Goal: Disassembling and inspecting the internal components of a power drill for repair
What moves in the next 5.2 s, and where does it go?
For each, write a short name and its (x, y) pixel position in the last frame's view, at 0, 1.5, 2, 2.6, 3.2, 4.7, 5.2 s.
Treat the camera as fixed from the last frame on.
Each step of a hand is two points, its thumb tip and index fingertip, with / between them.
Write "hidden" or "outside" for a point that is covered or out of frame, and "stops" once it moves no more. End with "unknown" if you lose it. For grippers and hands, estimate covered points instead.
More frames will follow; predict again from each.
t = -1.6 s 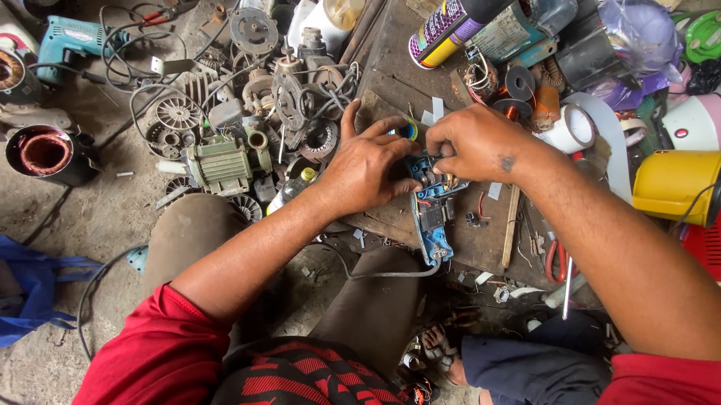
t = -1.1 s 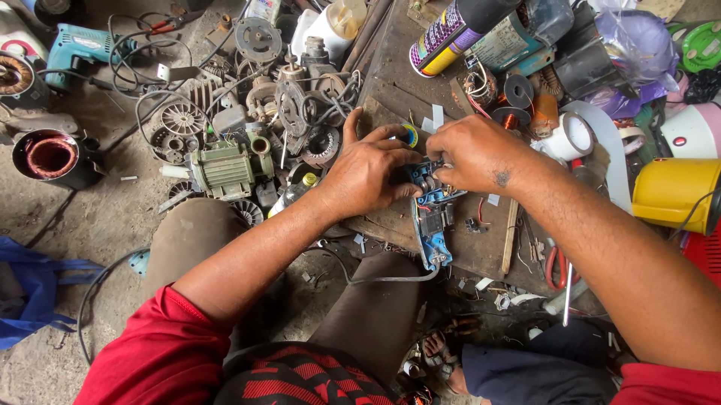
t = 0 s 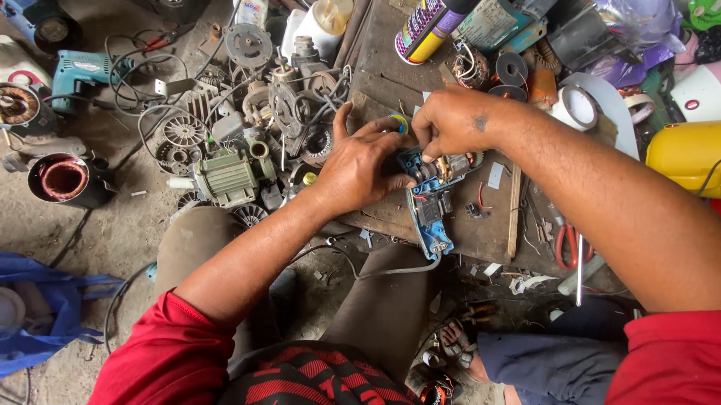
small black carbon brush holder: (474, 209) (474, 209) (474, 209) (474, 209) (484, 223) (458, 201) (456, 195)
left hand: (414, 187)/(409, 144) (427, 184)/(418, 156) (433, 186)/(426, 162) (453, 187)/(460, 177) (443, 187)/(449, 185) (450, 209)/(453, 197) (445, 195)/(447, 188)
right hand: (427, 159)/(424, 153) (440, 160)/(428, 156) (437, 150)/(427, 150) (522, 213)/(522, 206) (492, 236)/(503, 226) (474, 221)/(485, 210) (468, 213)/(477, 204)

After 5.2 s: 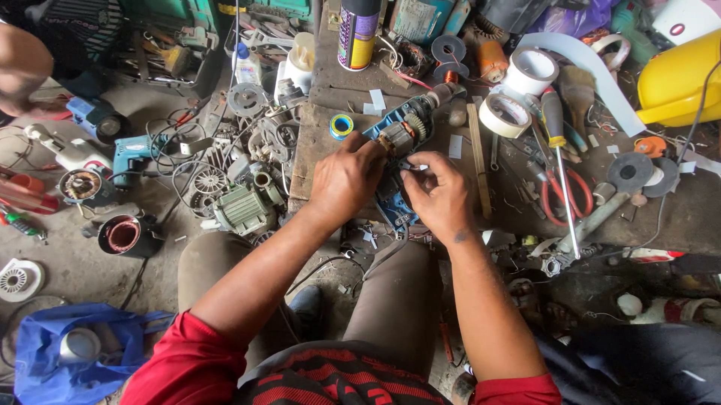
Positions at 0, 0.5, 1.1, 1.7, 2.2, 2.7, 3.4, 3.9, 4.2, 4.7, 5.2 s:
small black carbon brush holder: (406, 165) (392, 167) (387, 165) stops
right hand: (408, 175)/(411, 164) (390, 175)/(395, 165) (386, 175)/(386, 166) (392, 174)/(395, 154) (387, 183)/(389, 176) (389, 179)/(389, 171) (382, 174)/(383, 170) (382, 174)/(381, 171) (380, 174)/(381, 164) (376, 175)/(372, 155) (383, 170)/(373, 155)

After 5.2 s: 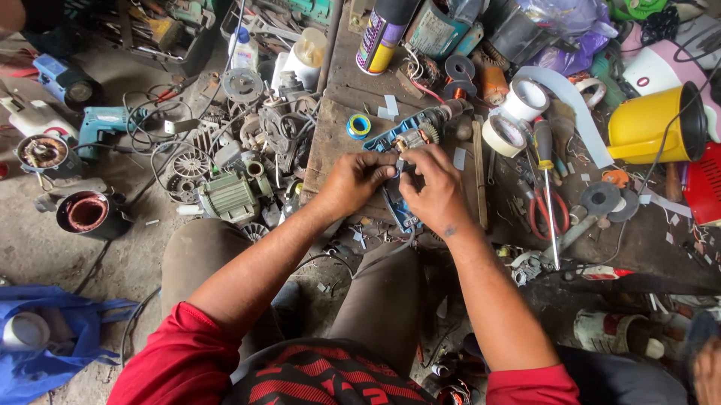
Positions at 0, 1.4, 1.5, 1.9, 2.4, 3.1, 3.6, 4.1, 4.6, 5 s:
opened blue power drill with exposed motor: (403, 152) (398, 152) (398, 152) (398, 151) (393, 150) (392, 148) (390, 144) (387, 139) (399, 145) (400, 148)
left hand: (397, 168)/(403, 161) (395, 185)/(391, 161) (394, 187)/(391, 159) (393, 187)/(391, 163) (392, 185)/(389, 164) (388, 183)/(384, 165) (387, 179)/(386, 161) (387, 174)/(389, 151) (392, 175)/(394, 153) (377, 173)/(383, 148)
right hand: (407, 171)/(402, 156) (407, 162)/(396, 156) (406, 161)/(395, 156) (406, 160)/(395, 157) (407, 160)/(397, 159) (403, 157)/(393, 154) (406, 160)/(394, 158) (402, 157)/(396, 154) (408, 160)/(394, 157) (396, 165)/(398, 160)

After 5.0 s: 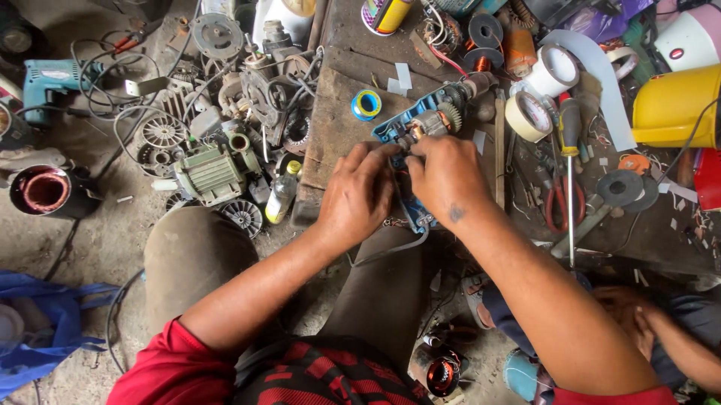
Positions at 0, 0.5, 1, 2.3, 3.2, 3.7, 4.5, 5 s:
opened blue power drill with exposed motor: (417, 144) (406, 145) (401, 141) (410, 138) (415, 131) (410, 124) (425, 137) (426, 138)
small black carbon brush holder: hidden hidden hidden (406, 156) (409, 153) (405, 147) (418, 155) (422, 153)
left hand: (389, 176)/(399, 147) (378, 176)/(390, 147) (378, 176)/(391, 163) (382, 182)/(399, 159) (388, 175)/(410, 159) (387, 167)/(404, 154) (388, 183)/(411, 157) (392, 181)/(417, 158)
right hand: (408, 160)/(409, 153) (412, 157)/(411, 150) (409, 153)/(407, 147) (420, 159)/(408, 154) (421, 155)/(411, 153) (421, 158)/(412, 157) (443, 171)/(424, 156) (443, 165)/(426, 150)

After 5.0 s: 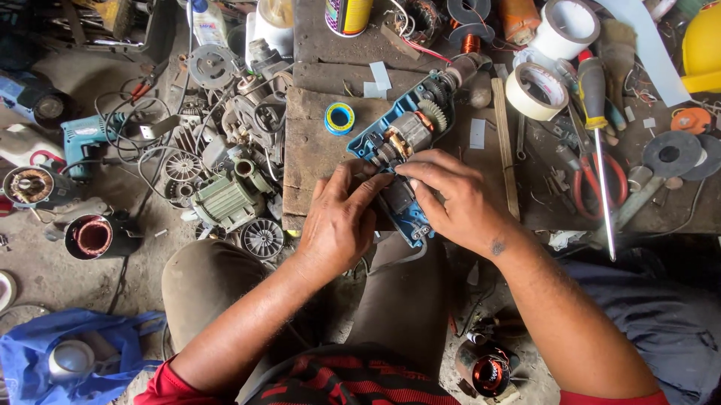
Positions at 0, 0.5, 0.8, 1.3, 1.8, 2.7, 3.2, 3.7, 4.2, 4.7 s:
opened blue power drill with exposed motor: (397, 152) (398, 152) (396, 153) (396, 155) (398, 158) (403, 162) (396, 159) (400, 158) (401, 159) (387, 165)
left hand: (368, 204)/(389, 177) (364, 211)/(386, 182) (365, 208)/(386, 182) (352, 211)/(376, 181) (361, 209)/(382, 193) (358, 198)/(364, 171) (363, 189)/(370, 176) (353, 156)/(366, 140) (376, 177)/(382, 152) (146, 267)/(129, 247)
right hand: (418, 181)/(395, 168) (435, 189)/(426, 162) (381, 221)/(423, 172) (380, 225)/(419, 178) (393, 240)/(432, 193) (382, 239)/(383, 216) (385, 226)/(410, 185) (377, 227)/(426, 179) (383, 220)/(419, 185) (372, 232)/(401, 211)

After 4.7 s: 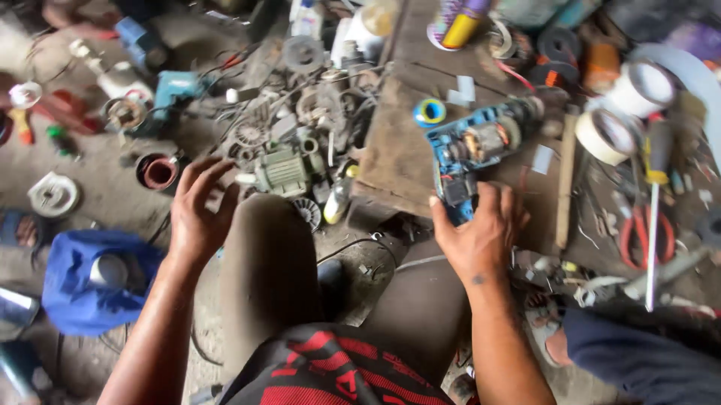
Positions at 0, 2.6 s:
left hand: (237, 187)/(234, 164) (2, 242)/outside
right hand: (439, 206)/(473, 192) (520, 195)/(515, 181)

